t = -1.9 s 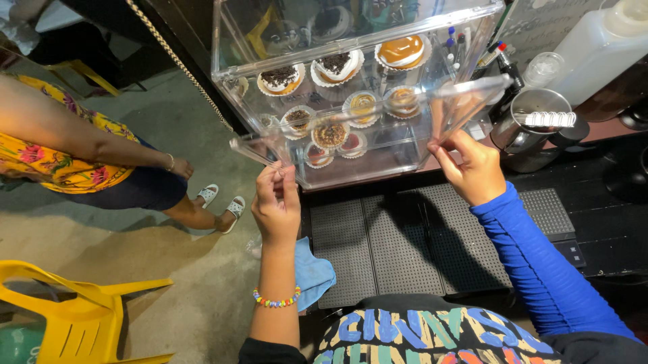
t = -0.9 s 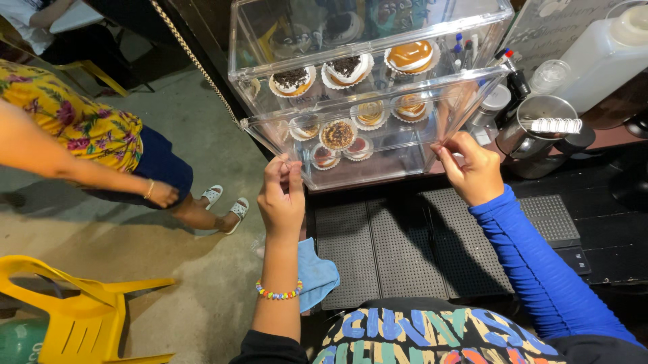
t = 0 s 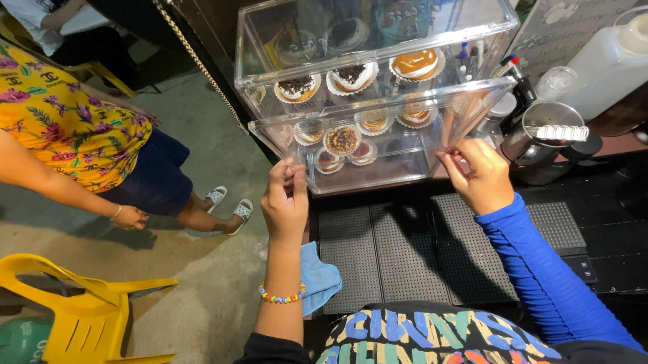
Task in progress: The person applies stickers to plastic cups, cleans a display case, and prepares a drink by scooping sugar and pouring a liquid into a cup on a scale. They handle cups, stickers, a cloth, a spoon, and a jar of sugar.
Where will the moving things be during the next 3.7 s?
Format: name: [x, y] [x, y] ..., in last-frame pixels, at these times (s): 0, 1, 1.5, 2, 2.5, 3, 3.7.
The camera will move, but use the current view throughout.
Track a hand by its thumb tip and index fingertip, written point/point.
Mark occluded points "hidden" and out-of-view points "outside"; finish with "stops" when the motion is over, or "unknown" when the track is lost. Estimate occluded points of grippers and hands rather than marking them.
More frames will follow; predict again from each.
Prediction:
clear acrylic display case door: [377, 138] [379, 122] [389, 125] stops
left hand: [302, 170]/[289, 161] [308, 162]/[298, 177] [321, 181]/[307, 191] [397, 253]/[377, 241] [409, 270]/[384, 245] [400, 272]/[383, 248] [402, 276]/[384, 251]
right hand: [441, 155]/[453, 153] [444, 152]/[461, 156] [445, 177]/[462, 183] [441, 234]/[452, 224] [444, 245]/[445, 232] [513, 245]/[513, 223] [496, 233]/[484, 225]

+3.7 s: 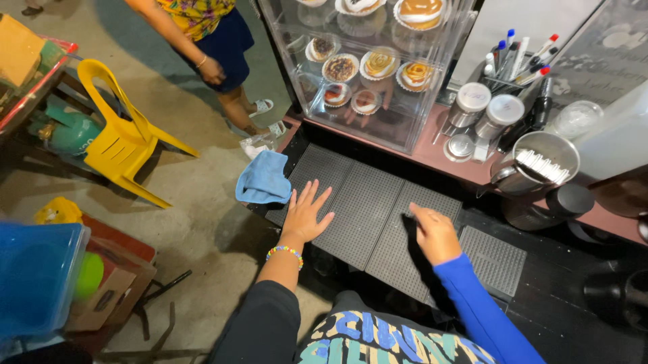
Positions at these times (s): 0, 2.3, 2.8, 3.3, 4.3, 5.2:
left hand: [331, 216]/[330, 188] [338, 213]/[335, 185] [340, 208]/[336, 180] [341, 288]/[336, 274] outside outside
right hand: [422, 219]/[413, 204] [573, 210]/[596, 202] [356, 229]/[357, 206] [368, 216]/[377, 188] [107, 333]/[114, 330] outside

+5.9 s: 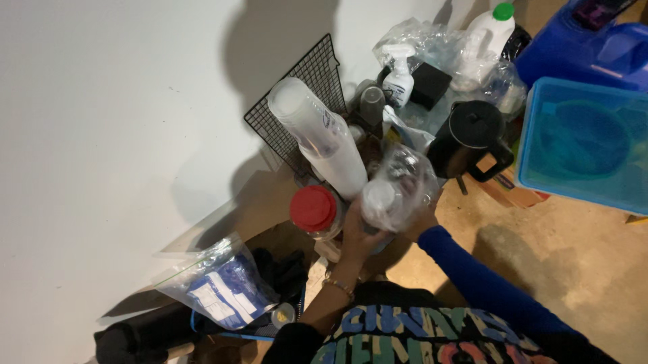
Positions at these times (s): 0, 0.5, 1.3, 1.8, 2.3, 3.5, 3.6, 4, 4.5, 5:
short stack of cups in plastic sleeve: [387, 200] [384, 206] [378, 212] [384, 203] [388, 208] [311, 273] [311, 273] [311, 273] [311, 273] hidden
small clear plastic cup with sticker: [381, 200] [381, 200] [381, 200] [385, 199] [389, 190] [324, 207] [274, 235] outside outside outside
left hand: [391, 230]/[360, 197] [391, 230]/[362, 199] [387, 226]/[359, 199] [389, 222]/[362, 192] [399, 222]/[370, 189] [291, 257]/[274, 169] [267, 288]/[225, 195] outside outside outside
right hand: [382, 231]/[402, 183] [388, 224]/[400, 188] [379, 234]/[395, 183] [386, 232]/[399, 179] [392, 231]/[403, 176] [368, 214]/[372, 155] [337, 237]/[327, 173] outside/[115, 338] outside outside

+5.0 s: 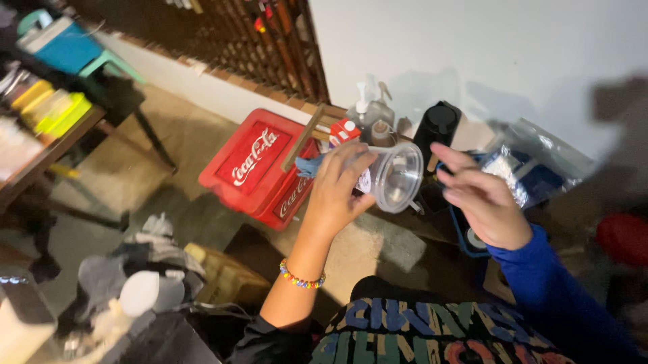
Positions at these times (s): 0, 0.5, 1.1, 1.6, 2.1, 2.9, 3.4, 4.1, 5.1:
small clear plastic cup with sticker: [387, 177] [384, 269] outside outside outside outside outside stops
large clear plastic cup: hidden hidden hidden [228, 312] outside outside outside stops
red jar lid: [625, 239] [625, 239] [625, 239] [625, 239] [625, 239] [625, 239] [625, 239] [625, 239] outside
left hand: [378, 192]/[371, 155] [368, 277]/[361, 230] outside/[298, 319] outside outside outside outside outside [454, 307]/[453, 332]
right hand: [451, 194]/[454, 182] [415, 248]/[416, 221] outside/[341, 311] [271, 322]/[242, 265] outside outside outside outside outside

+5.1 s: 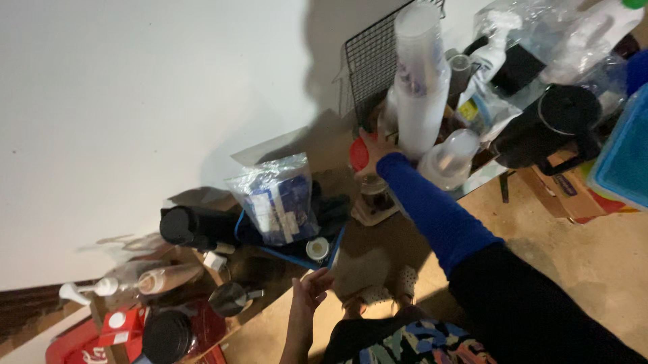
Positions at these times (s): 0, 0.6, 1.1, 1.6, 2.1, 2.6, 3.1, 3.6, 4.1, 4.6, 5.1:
clear plastic jar: [372, 177] [427, 187] [597, 351] outside outside [479, 356] outside outside outside outside outside
red jar lid: [363, 153] [494, 216] outside outside outside outside outside stops
long brown spoon: hidden [433, 181] [629, 331] [569, 352] outside outside outside outside outside outside outside
left hand: [296, 281]/[325, 273] [359, 206]/[341, 177] [501, 265]/[542, 237] outside outside [461, 311]/[478, 334] [490, 308]/[519, 340] outside outside outside outside
right hand: [358, 181]/[364, 130] [452, 246]/[504, 174] outside outside outside outside outside outside outside outside outside

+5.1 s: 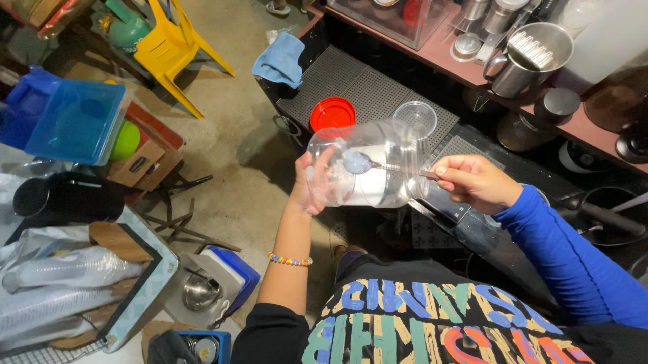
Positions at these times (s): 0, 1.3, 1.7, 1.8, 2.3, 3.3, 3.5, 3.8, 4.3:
clear plastic jar: [367, 165] [339, 146] [378, 170] [380, 164] [385, 162] [363, 144] [347, 144] [337, 150] [367, 152]
long brown spoon: [390, 167] [447, 135] [403, 164] [390, 166] [395, 192] [441, 143] [459, 129] [446, 135] [411, 151]
left hand: [303, 152]/[339, 145] [278, 142]/[318, 137] [312, 144]/[351, 134] [315, 142]/[352, 131] [326, 135]/[354, 133] [306, 131]/[343, 134] [290, 138]/[326, 140] [279, 145]/[315, 146] [304, 135]/[343, 135]
right hand: [441, 172]/[437, 180] [487, 147]/[485, 140] [440, 174]/[425, 155] [436, 185]/[417, 168] [427, 194]/[414, 188] [482, 154]/[470, 157] [495, 146]/[484, 147] [476, 153]/[472, 145] [460, 165]/[453, 154]

